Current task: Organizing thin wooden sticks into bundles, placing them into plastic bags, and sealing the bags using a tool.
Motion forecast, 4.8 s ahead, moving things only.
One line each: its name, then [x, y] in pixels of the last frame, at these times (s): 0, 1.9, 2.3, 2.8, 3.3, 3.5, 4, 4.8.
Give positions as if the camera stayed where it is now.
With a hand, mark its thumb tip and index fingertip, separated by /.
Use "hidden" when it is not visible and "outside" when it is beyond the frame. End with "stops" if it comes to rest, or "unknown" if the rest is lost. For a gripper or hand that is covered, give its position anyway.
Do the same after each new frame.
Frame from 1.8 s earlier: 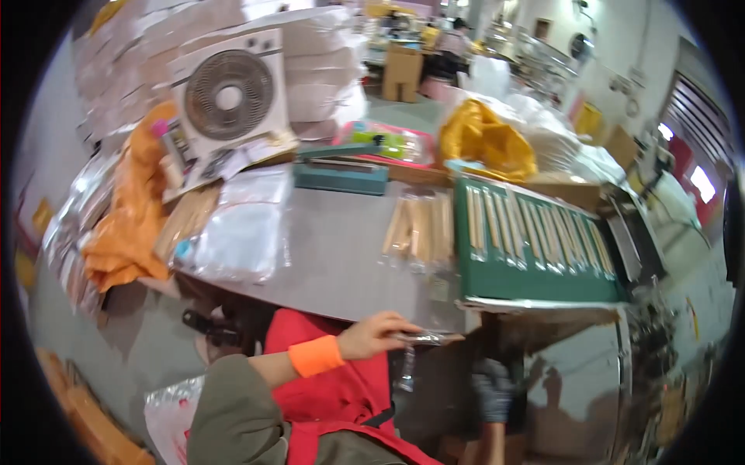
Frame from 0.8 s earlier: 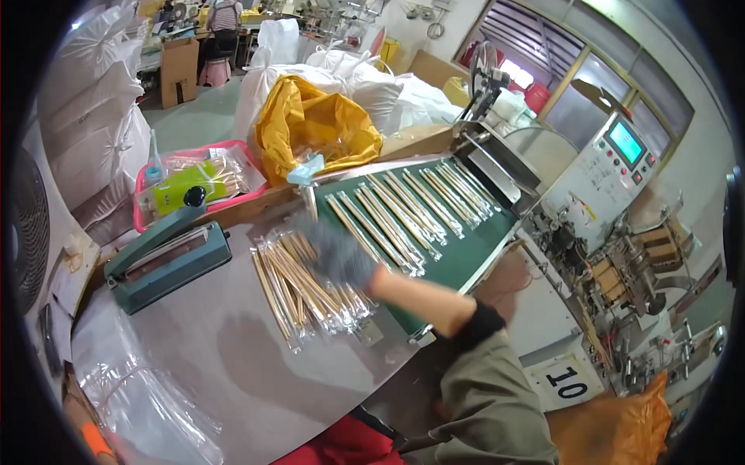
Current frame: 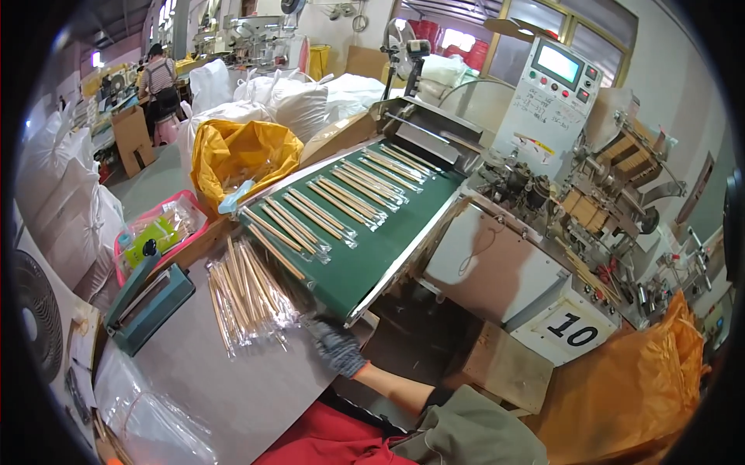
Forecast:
bundle of wrapped wooden sticks: [248, 293] [248, 293] [248, 293] [248, 293] [248, 293] [248, 293] [248, 293] [232, 366]
small handful of wrapped sticks: hidden [257, 361] [274, 432] [268, 447] [269, 458] [280, 455] [252, 446] hidden
single wooden stick: hidden hidden hidden hidden hidden hidden [355, 299] [342, 377]
left hand: [128, 379]/[123, 370] [226, 365]/[222, 342] [244, 407]/[243, 385] [251, 434]/[252, 417] [260, 438]/[267, 423] [275, 442]/[282, 427] [251, 430]/[258, 420] [213, 356]/[218, 346]
right hand: [320, 341]/[321, 326] [314, 382]/[303, 383] [315, 441]/[308, 446] [322, 460]/outside [255, 407]/[247, 404] [253, 424]/[254, 426] [329, 243]/[325, 254] [296, 359]/[298, 358]

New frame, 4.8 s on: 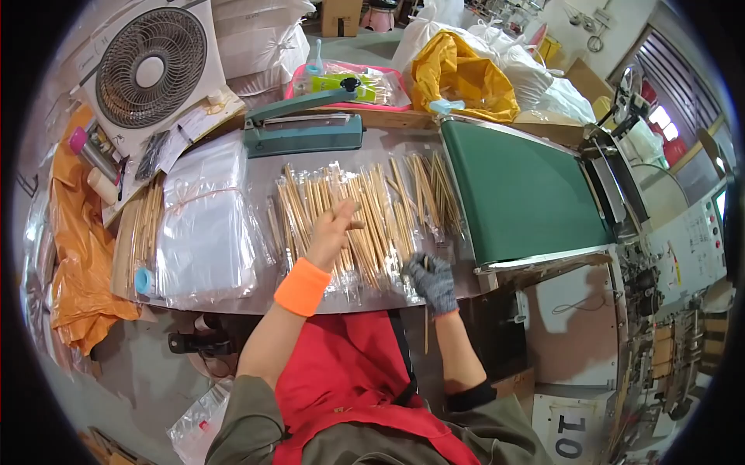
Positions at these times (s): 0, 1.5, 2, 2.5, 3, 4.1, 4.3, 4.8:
bundle of wrapped wooden sticks: [347, 227] [348, 228] [348, 228] [348, 228] [348, 228] [307, 240] stops
single wooden stick: [426, 308] hidden [436, 194] hidden hidden hidden hidden hidden
left hand: [347, 205]/[354, 202] [395, 305]/[407, 301] [319, 292]/[331, 287] [382, 191]/[379, 191] [483, 69]/[492, 59] [151, 202]/[149, 204] [172, 212]/[165, 213] [154, 225]/[149, 224]
right hand: [405, 264]/[406, 264] [597, 351]/[606, 343] [478, 149]/[471, 151] [394, 141]/[410, 140] [387, 198]/[417, 184] [339, 235]/[372, 214] [345, 233]/[377, 213] [336, 232]/[367, 212]

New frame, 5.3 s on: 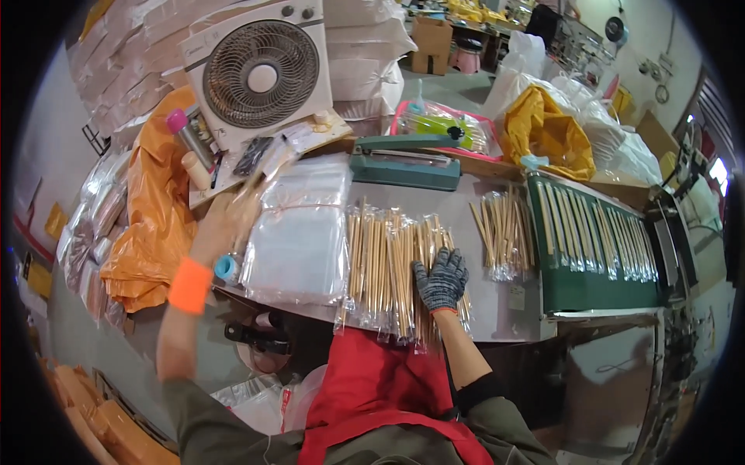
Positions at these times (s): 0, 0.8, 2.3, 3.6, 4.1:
bundle of wrapped wooden sticks: [398, 272] [423, 272] [409, 387] [413, 385] [395, 377]
clear plastic bag: hidden hidden hidden [417, 321] [401, 342]
left hand: [251, 221]/[249, 215] [410, 251]/[385, 233] [425, 366]/[404, 336] [401, 402]/[400, 400] [363, 389]/[362, 383]
right hand: [420, 263]/[450, 250] [435, 254]/[457, 242] [413, 344]/[402, 326] [409, 387]/[445, 346] [428, 407]/[436, 387]

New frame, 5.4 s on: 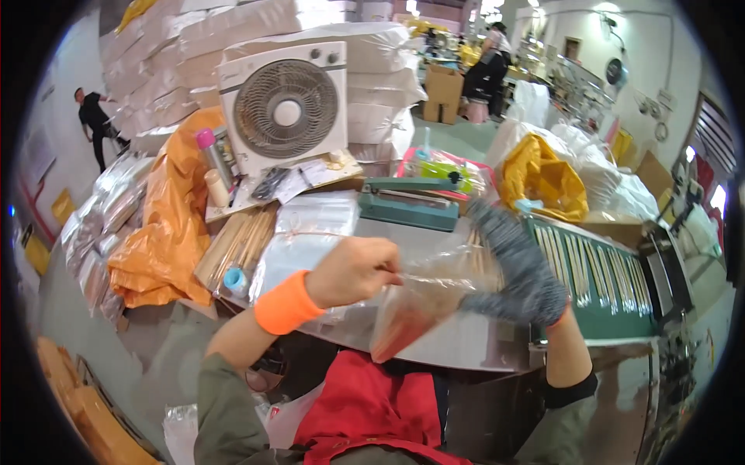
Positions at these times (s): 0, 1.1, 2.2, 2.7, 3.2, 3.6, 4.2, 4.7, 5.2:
bundle of wrapped wooden sticks: [413, 312] [403, 256] [422, 246] [294, 378] [235, 398] [275, 448] hidden hidden hidden
bundle of wrapped wooden sticks: [499, 268] [499, 268] [499, 268] [499, 268] [499, 268] [499, 268] [499, 268] [497, 266] [448, 274]
clear plastic bag: [419, 300] [405, 249] [423, 240] [297, 368] [236, 387] [275, 440] hidden hidden hidden
large plastic bag with red print: hidden hidden [279, 406] [260, 438] [237, 462] [257, 444] hidden hidden hidden
left hand: [395, 277]/[388, 268] [414, 220]/[413, 228] [287, 448]/[273, 421] [297, 450]/[295, 442] outside outside [440, 289]/[432, 268] [491, 263]/[474, 244] [446, 308]/[436, 276]
right hand: [470, 291]/[474, 228] [454, 194]/[458, 186] [439, 211]/[451, 204] [330, 374]/[325, 363] [252, 413]/[240, 401] [275, 421]/[270, 419] [503, 323]/[519, 317] [495, 295]/[515, 289] [461, 298]/[475, 289]

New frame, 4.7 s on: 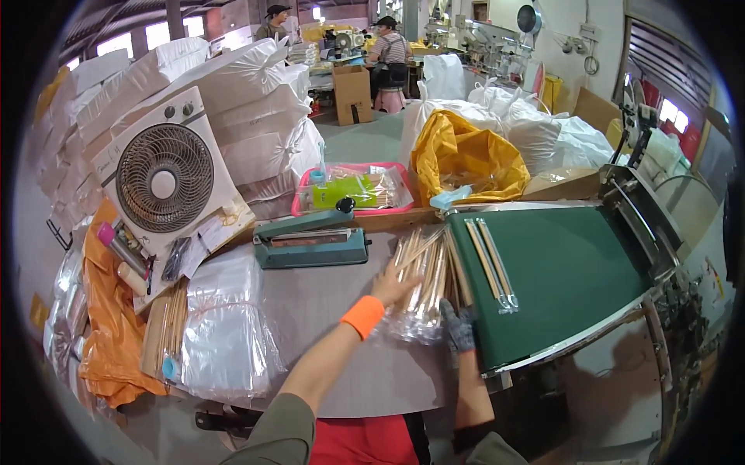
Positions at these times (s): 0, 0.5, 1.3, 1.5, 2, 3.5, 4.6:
bundle of wrapped wooden sticks: [421, 282] [355, 318] [330, 412] [334, 453] outside [346, 454] [289, 392]
clear plastic bag: hidden hidden hidden hidden hidden [346, 408] [300, 371]
left hand: [416, 277]/[395, 258] [370, 351]/[348, 319] [334, 392]/[313, 365] [335, 445]/[313, 407] [361, 442]/[340, 411] outside [257, 375]/[256, 368]
right hand: [430, 315]/[456, 297] [386, 334]/[402, 317] [343, 398]/[356, 374] [362, 439]/[364, 420] [330, 428]/[323, 398] outside/[386, 447] [355, 367]/[344, 356]

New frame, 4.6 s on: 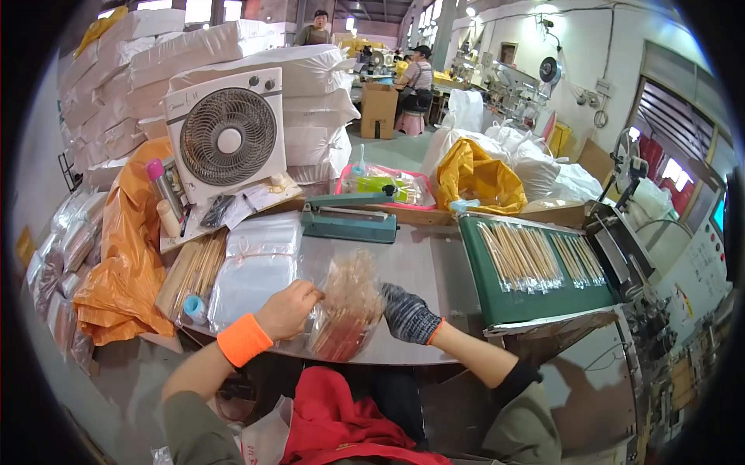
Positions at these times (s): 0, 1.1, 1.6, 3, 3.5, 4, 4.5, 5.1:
bundle of wrapped wooden sticks: [347, 312] [352, 294] [347, 263] [256, 426] [256, 445] hidden hidden hidden
clear plastic bag: [348, 305] [353, 282] [349, 258] [257, 420] [256, 440] hidden hidden hidden
large plastic bag with red print: [268, 432] hidden hidden outside [238, 456] [258, 429] hidden hidden
left hand: [312, 302]/[314, 296] [350, 281]/[348, 269] [342, 242]/[344, 246] [225, 463]/[229, 464] [210, 449]/[210, 449] [278, 415]/[279, 412] [391, 263]/[382, 247] [441, 286]/[426, 262]
right hand: [390, 309]/[383, 299] [374, 207]/[373, 201] [384, 203]/[384, 193] [262, 412]/[250, 398] outside [323, 383]/[314, 367] [450, 310]/[469, 297] [419, 314]/[431, 298]

